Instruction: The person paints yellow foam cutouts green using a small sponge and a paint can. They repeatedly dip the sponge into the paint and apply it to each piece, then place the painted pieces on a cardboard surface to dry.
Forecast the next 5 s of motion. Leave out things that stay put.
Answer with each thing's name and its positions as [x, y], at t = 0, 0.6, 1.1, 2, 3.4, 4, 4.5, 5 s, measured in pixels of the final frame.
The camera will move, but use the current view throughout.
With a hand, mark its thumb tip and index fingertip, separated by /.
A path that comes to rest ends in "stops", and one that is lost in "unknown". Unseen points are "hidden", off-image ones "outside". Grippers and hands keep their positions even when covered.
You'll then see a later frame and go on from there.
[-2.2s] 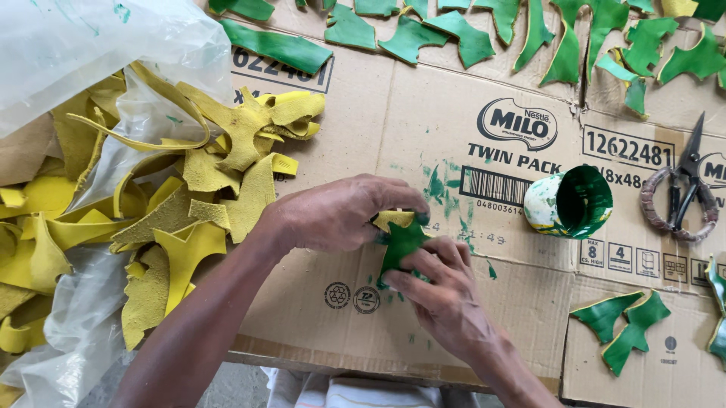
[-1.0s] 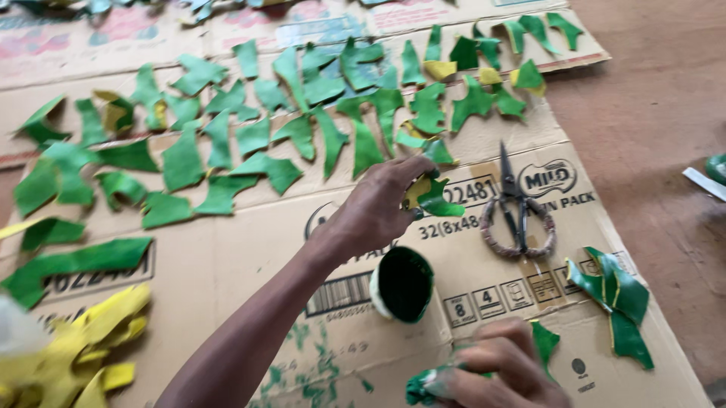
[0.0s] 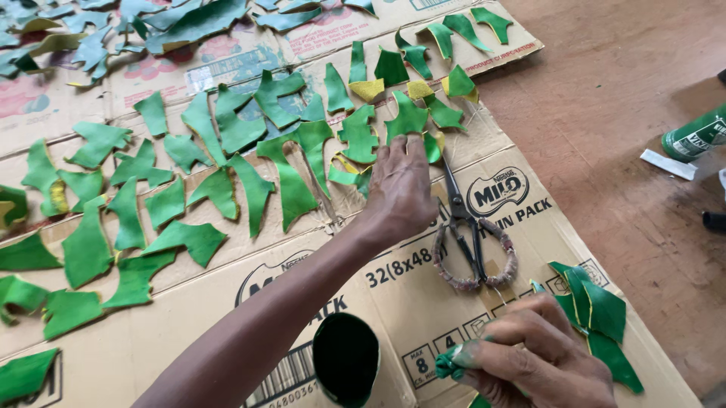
small green paint-soaked sponge: [450, 363] outside outside outside outside outside outside outside
small curled foam cutout, green with yellow end: [431, 147] [369, 192] stops
left hand: [426, 191]/[415, 129] outside/[239, 344] outside outside [236, 381]/[200, 323] [209, 377]/[191, 391] [220, 393]/[192, 401] outside
right hand: [452, 371]/[467, 347] outside outside outside outside outside outside outside

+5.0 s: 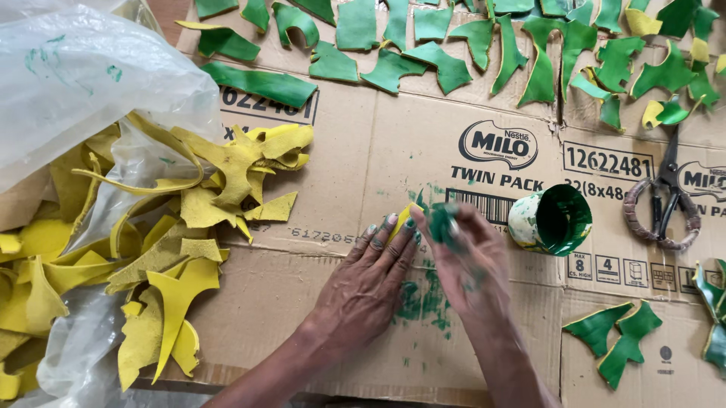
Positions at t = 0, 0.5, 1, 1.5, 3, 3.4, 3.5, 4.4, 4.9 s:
small green paint-soaked sponge: [441, 223] [423, 209] [420, 211] [421, 210] [579, 217] [586, 220] [613, 201] [419, 256] [427, 214]
long boot-shaped foam cutout: [405, 222] [383, 255] [389, 255] [394, 252] [430, 274] [433, 274] [435, 269] [412, 280] [421, 268]
left hand: [406, 283]/[413, 235] [382, 336]/[361, 282] [400, 313]/[367, 251] [386, 255]/[369, 206] [419, 301]/[434, 239] [425, 321]/[438, 238] [418, 302]/[432, 237] [405, 297]/[406, 216] [411, 302]/[403, 240]
right hand: [451, 234]/[452, 217] [429, 211]/[427, 198] [425, 218]/[424, 203] [427, 214]/[427, 201] [586, 216]/[580, 208] [597, 216]/[595, 209] [631, 214]/[646, 193] [428, 258]/[427, 248] [431, 218]/[431, 210]

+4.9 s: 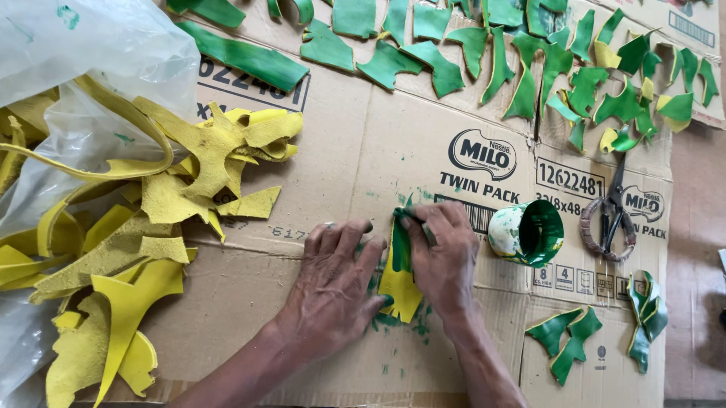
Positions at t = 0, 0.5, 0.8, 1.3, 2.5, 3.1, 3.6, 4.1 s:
small green paint-soaked sponge: [403, 215] [402, 208] [407, 208] [407, 209] [400, 259] [397, 259] [402, 286] [394, 254]
left hand: [381, 304]/[379, 241] [380, 306]/[377, 243] [382, 306]/[381, 242] [382, 313]/[381, 248] [364, 231]/[406, 235] [373, 257]/[407, 243] [393, 243]/[389, 231] [390, 241]/[387, 229]
right hand: [406, 219]/[408, 211] [407, 213]/[412, 206] [414, 216]/[419, 207] [411, 214]/[416, 205] [407, 264]/[404, 250] [406, 266]/[400, 250] [410, 294]/[402, 282] [405, 257]/[405, 250]

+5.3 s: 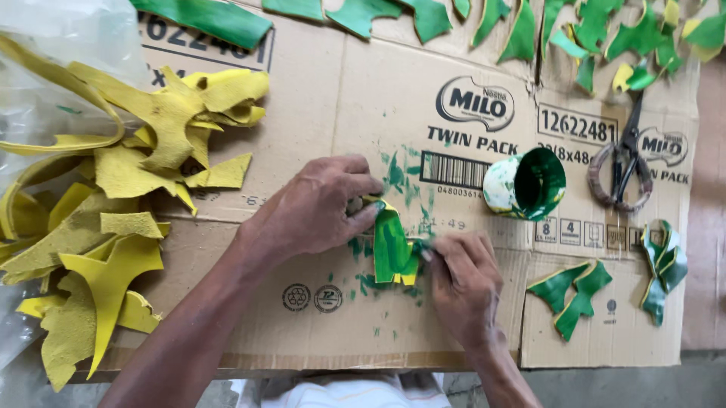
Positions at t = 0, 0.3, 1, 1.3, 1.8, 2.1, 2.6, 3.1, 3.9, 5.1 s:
small green paint-soaked sponge: [420, 246] [416, 244] [412, 285] [408, 259] [405, 270] [409, 235] [371, 308] [370, 311] [412, 233] [371, 343]
left hand: [376, 217]/[381, 197] [376, 216]/[381, 194] [375, 217]/[380, 193] [376, 217]/[379, 194] [374, 211]/[379, 187] [373, 212]/[381, 187] [372, 212]/[376, 187] [368, 212]/[377, 185] stops
right hand: [434, 257]/[435, 246] [428, 253]/[428, 243] [416, 281]/[415, 271] [415, 262]/[413, 253] [404, 279]/[408, 263] [414, 242]/[422, 231] [381, 315]/[378, 303] [380, 317]/[378, 303] [417, 243]/[420, 229] [388, 344]/[383, 330]

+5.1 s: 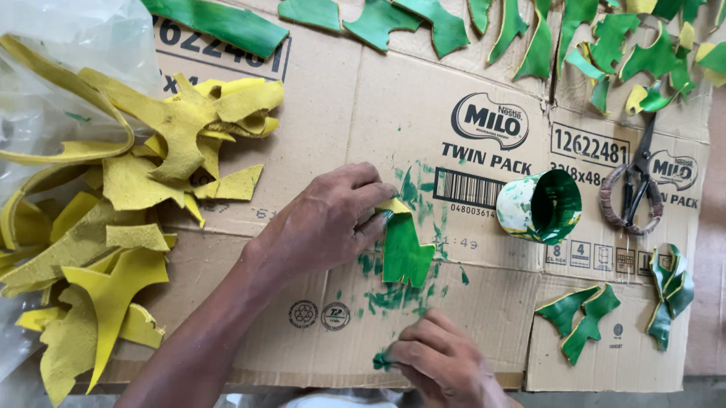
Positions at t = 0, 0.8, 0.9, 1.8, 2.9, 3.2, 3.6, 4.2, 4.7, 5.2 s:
small green paint-soaked sponge: [382, 360] [437, 308] [445, 304] [665, 291] [632, 274] [633, 287] [533, 294] [397, 300] [390, 295] [430, 288]
long boot-shaped foam cutout: [404, 246] [397, 238] [392, 237] [554, 147] [625, 123] [642, 127] stops
branching yellow foam cutout: [179, 125] [179, 125] [179, 125] [179, 125] [179, 125] [179, 125] [179, 125] [179, 125] [109, 106] [312, 172]
left hand: [381, 225]/[393, 195] [380, 225]/[403, 214] [376, 227]/[402, 211] [603, 136]/[654, 117] [654, 164]/[674, 153] [720, 187]/outside [528, 262]/[567, 240] [358, 218]/[361, 191] [242, 121]/[220, 76] [299, 180]/[279, 157]
right hand: [399, 362]/[394, 347] [440, 316]/[455, 306] [446, 314]/[463, 302] [651, 295]/[700, 290] [624, 286]/[666, 268] [623, 297]/[673, 281] [528, 300]/[561, 287] [403, 307]/[417, 291] [393, 301]/[403, 282] [433, 297]/[449, 278]

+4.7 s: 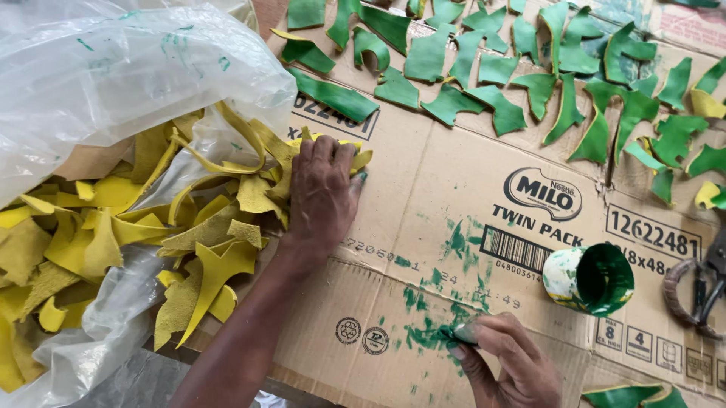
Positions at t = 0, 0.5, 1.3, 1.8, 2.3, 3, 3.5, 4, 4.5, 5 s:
small green paint-soaked sponge: [451, 334] [489, 335] [520, 340] [527, 340] [528, 335] [546, 304] [529, 299] [523, 298] [533, 301] [534, 300]
branching yellow foam cutout: [288, 168] [400, 217] [402, 236] [483, 274] [460, 276] [464, 281] [461, 279] [477, 285] [473, 274] [453, 276]
left hand: [357, 184]/[350, 155] [390, 225]/[379, 206] [434, 290]/[421, 274] [448, 297]/[438, 288] [415, 320]/[442, 286] [462, 345]/[501, 313] [469, 356]/[476, 288] [483, 234]/[473, 180] [449, 324]/[474, 291] [474, 356]/[470, 288]
right hand: [454, 342]/[464, 324] [492, 346]/[507, 328] [521, 348]/[543, 332] [529, 350]/[552, 334] [527, 344]/[549, 327] [550, 316]/[561, 295] [537, 304]/[540, 291] [529, 303]/[526, 293] [543, 310]/[540, 296] [547, 307]/[542, 292]

